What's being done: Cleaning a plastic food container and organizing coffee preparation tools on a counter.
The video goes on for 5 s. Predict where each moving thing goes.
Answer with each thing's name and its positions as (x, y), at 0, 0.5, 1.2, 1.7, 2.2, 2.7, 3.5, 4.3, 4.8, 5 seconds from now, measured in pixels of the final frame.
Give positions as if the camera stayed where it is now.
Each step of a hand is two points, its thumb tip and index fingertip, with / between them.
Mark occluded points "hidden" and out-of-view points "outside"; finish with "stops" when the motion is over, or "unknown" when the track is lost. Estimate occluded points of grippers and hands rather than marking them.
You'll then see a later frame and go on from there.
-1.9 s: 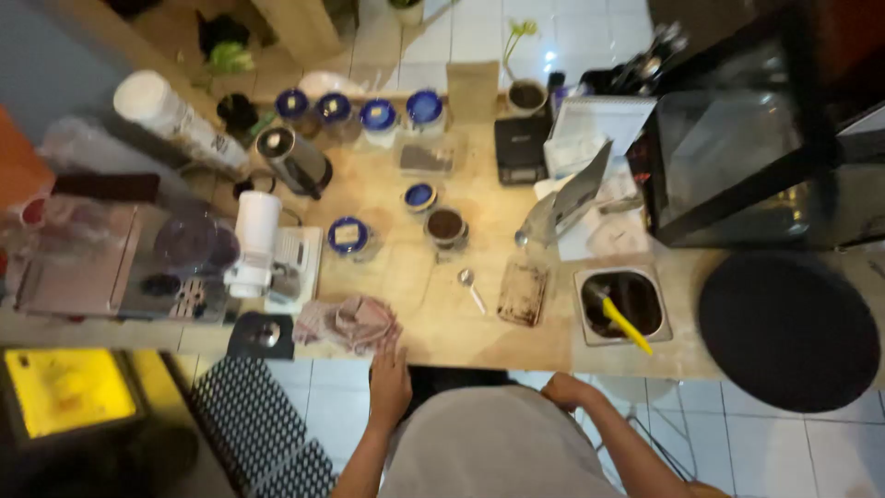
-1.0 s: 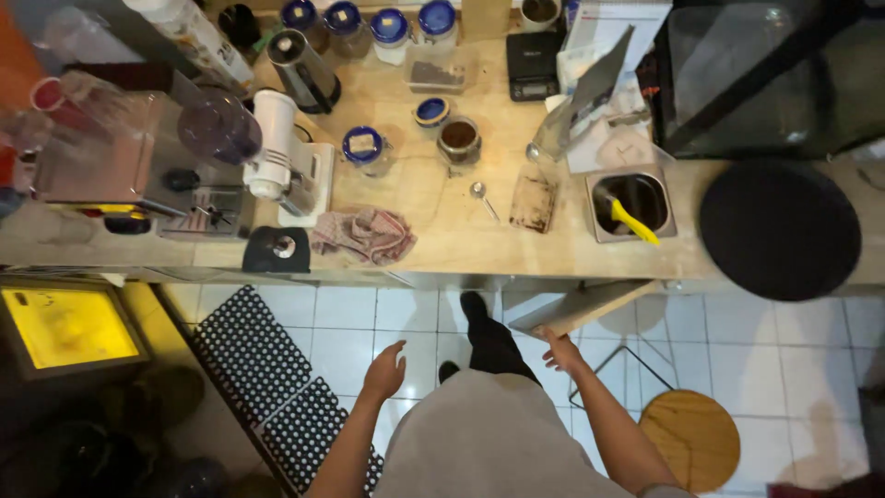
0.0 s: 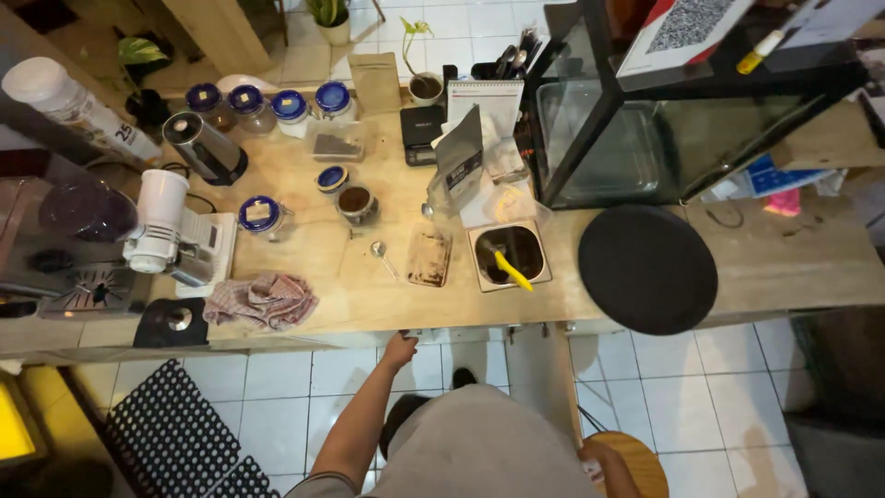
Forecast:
clear plastic container with coffee residue: (429, 257) (429, 257) (429, 257) (429, 257) (429, 257) (429, 257) (429, 257) (434, 266) (375, 282) (351, 285)
yellow-handled brush: (507, 267) (507, 267) (507, 267) (507, 267) (507, 267) (507, 267) (507, 267) (510, 265) (522, 270) (525, 254)
small metal spoon: (382, 255) (382, 255) (382, 255) (382, 255) (390, 242) (404, 242) (408, 223) stops
wooden cabinet door: (543, 380) (526, 340) stops
wooden cabinet door: (362, 340) (376, 326) (349, 391) (329, 391) hidden hidden hidden (315, 350) stops
left hand: (410, 346)/(400, 331) (420, 339)/(414, 346) (364, 441)/(345, 448) (319, 459)/(315, 459) (310, 301)/(307, 286) (348, 267)/(313, 240) (354, 275)/(328, 253) (410, 289)/(413, 283) (355, 311)/(356, 306) (330, 310)/(328, 312)
right hand: (574, 458)/(574, 457) (584, 417)/(583, 407) (515, 366)/(510, 359) (465, 350)/(463, 341) (390, 259)/(394, 252) (397, 248)/(402, 238) (450, 302)/(461, 308) (499, 280)/(509, 275) (528, 275)/(522, 262) (534, 263)/(526, 246)

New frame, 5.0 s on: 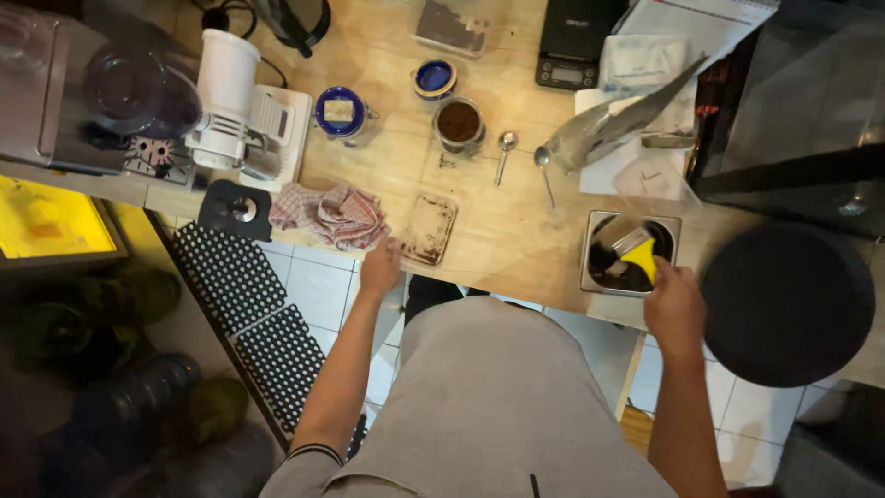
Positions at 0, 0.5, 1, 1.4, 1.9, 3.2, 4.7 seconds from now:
clear plastic container with coffee residue: (427, 228) (417, 228) (413, 229) (408, 229) (402, 222) (390, 321) (449, 305)
yellow-handled brush: (640, 255) (477, 189) (463, 178) (486, 176) (459, 180) (475, 219) (459, 255)
left hand: (397, 248)/(395, 245) (393, 239)/(390, 237) (389, 238)/(392, 238) (386, 239)/(387, 239) (382, 237)/(383, 242) (367, 342)/(366, 326) (440, 310)/(436, 296)
right hand: (656, 289)/(655, 262) (497, 215)/(476, 191) (479, 199)/(465, 182) (496, 197)/(492, 176) (465, 195)/(459, 179) (488, 237)/(480, 219) (469, 276)/(461, 253)

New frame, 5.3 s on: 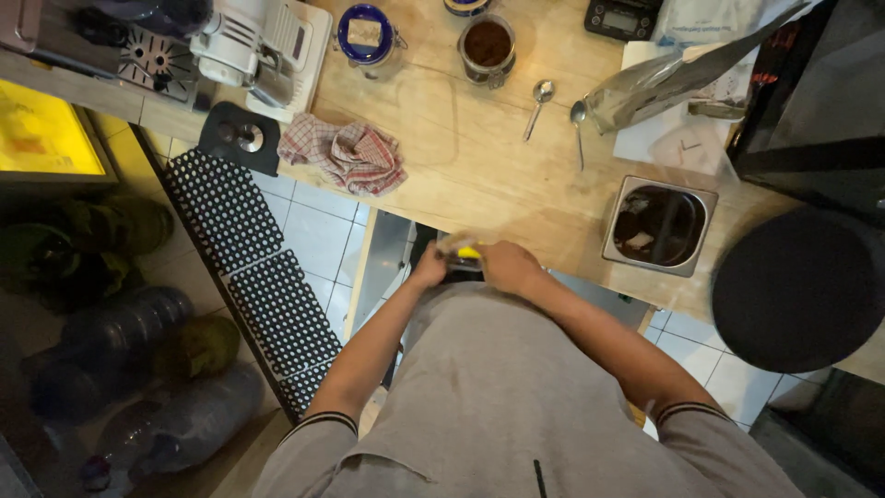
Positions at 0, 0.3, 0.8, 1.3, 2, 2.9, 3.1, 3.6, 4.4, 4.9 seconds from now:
clear plastic container with coffee residue: (462, 259) (463, 253) (465, 249) (469, 250) (465, 249) (463, 258) (464, 258) (465, 245) (446, 241) (414, 237)
yellow-handled brush: (466, 250) (523, 189) (525, 193) (513, 199) (499, 205) (512, 186) (475, 247) (490, 227) (563, 186) (558, 184)
left hand: (462, 253)/(461, 239) (451, 256)/(449, 247) (453, 253)/(453, 239) (453, 251)/(454, 236) (456, 254)/(457, 236) (450, 262)/(451, 249) (452, 257)/(452, 244) (459, 247)/(450, 236) (430, 245)/(434, 234) (398, 262)/(400, 247)
right hand: (487, 260)/(481, 255) (530, 212)/(527, 191) (540, 215)/(542, 217) (530, 215)/(530, 209) (512, 222)/(512, 217) (519, 204)/(517, 188) (493, 252)/(492, 243) (506, 241)/(498, 228) (574, 219)/(580, 188) (579, 222)/(588, 189)

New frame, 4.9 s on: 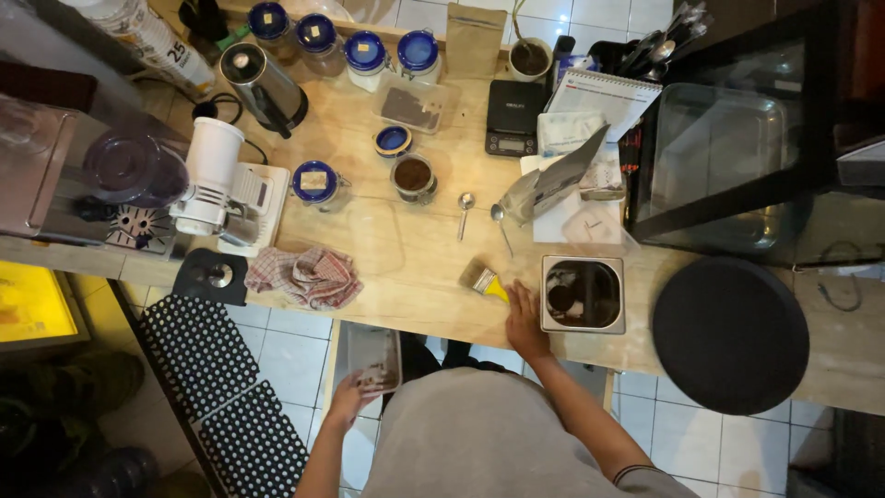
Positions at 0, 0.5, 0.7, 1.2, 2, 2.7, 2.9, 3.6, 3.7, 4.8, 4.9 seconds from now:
clear plastic container with coffee residue: (373, 360) (355, 371) (359, 360) (432, 286) (431, 261) stops
wooden cabinet door: (589, 387) (589, 387) (589, 387) (589, 387) (589, 387) (538, 423) (529, 426) (521, 392) (518, 385) hidden hidden
wooden cabinet door: (339, 357) (339, 357) (339, 357) (339, 357) (339, 357) (300, 441) (302, 452) (367, 408) (372, 392) hidden hidden
left hand: (362, 389)/(363, 373) (334, 414)/(342, 382) (344, 388)/(345, 367) (430, 304)/(415, 291) (337, 379)/(326, 354) (323, 465)/(333, 422) (328, 456)/(336, 435) (385, 436)/(398, 414) (393, 420)/(409, 403) (358, 238)/(366, 218) (354, 212)/(357, 185)
right hand: (512, 315)/(509, 286) (514, 316)/(510, 287) (514, 315)/(511, 286) (507, 324)/(501, 297) (596, 415)/(589, 411) (560, 474)/(571, 449) (537, 463)/(557, 453) (494, 441)/(494, 429) (487, 440)/(484, 421) (408, 314)/(412, 297) (410, 293)/(414, 277)

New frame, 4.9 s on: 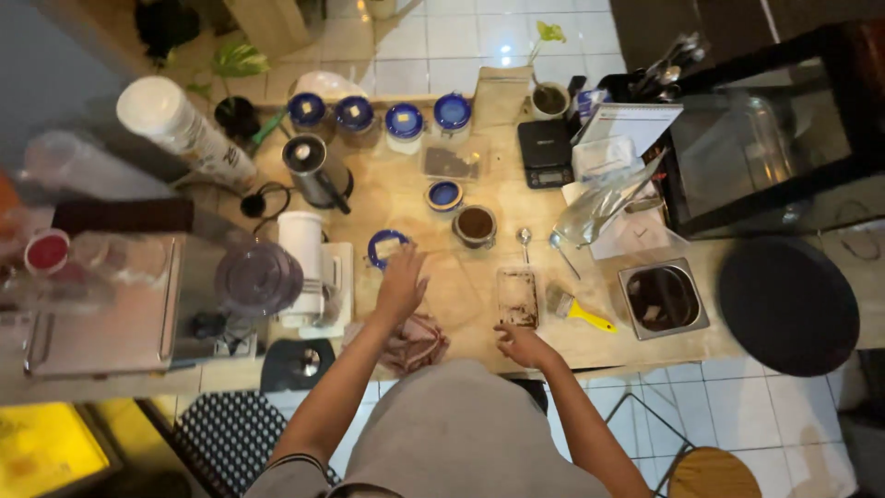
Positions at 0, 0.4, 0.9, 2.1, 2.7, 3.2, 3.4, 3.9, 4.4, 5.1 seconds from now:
clear plastic container with coffee residue: (517, 296) (517, 296) (517, 296) (517, 296) (517, 296) (517, 296) (517, 296) (517, 296) (517, 296) (538, 277)
glass jar of ground coffee with blue clamp lid: (474, 225) (474, 225) (459, 223) (459, 234) (461, 227) (449, 222) (450, 223) (452, 216) (455, 209) (458, 193)
left hand: (426, 279)/(425, 252) (416, 263)/(413, 235) (413, 244)/(417, 222) (429, 229)/(420, 199) (467, 243)/(468, 219) (469, 257)/(468, 224) (470, 244)/(470, 227) (469, 242)/(468, 229) (472, 235)/(476, 219) (471, 241)/(471, 213)
right hand: (499, 347)/(492, 329) (480, 263)/(492, 232) (442, 236)/(471, 206) (449, 250)/(482, 220) (456, 244)/(468, 222) (475, 244)/(478, 234) (464, 245)/(472, 237) (495, 261)/(495, 252) (547, 352)/(557, 366) (561, 311)/(558, 317)

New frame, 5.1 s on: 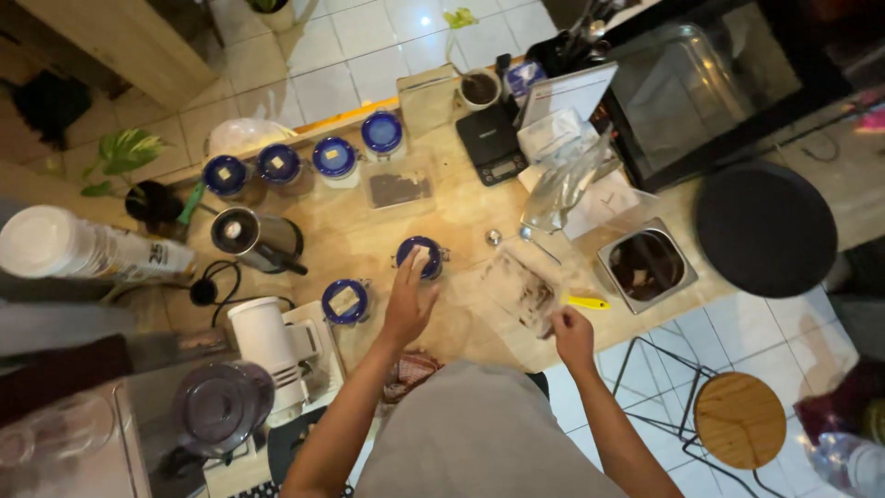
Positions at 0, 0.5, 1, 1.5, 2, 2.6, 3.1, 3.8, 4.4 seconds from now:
clear plastic container with coffee residue: (521, 289) (444, 296) (406, 318) (395, 324) (423, 308) (471, 303) (431, 312) (430, 333) (414, 364)
left hand: (439, 288)/(430, 257) (396, 324)/(405, 263) (370, 326)/(398, 274) (342, 325)/(383, 286) (357, 310)/(407, 280) (376, 300)/(419, 256) (370, 297)/(404, 263) (358, 333)/(399, 260) (358, 327)/(436, 292)
right hand: (554, 316)/(553, 323) (499, 306)/(500, 319) (475, 328)/(475, 346) (502, 305)/(491, 313) (519, 303)/(480, 296) (521, 297)/(476, 285) (478, 320)/(449, 297) (486, 296)/(452, 321) (499, 272)/(510, 254)

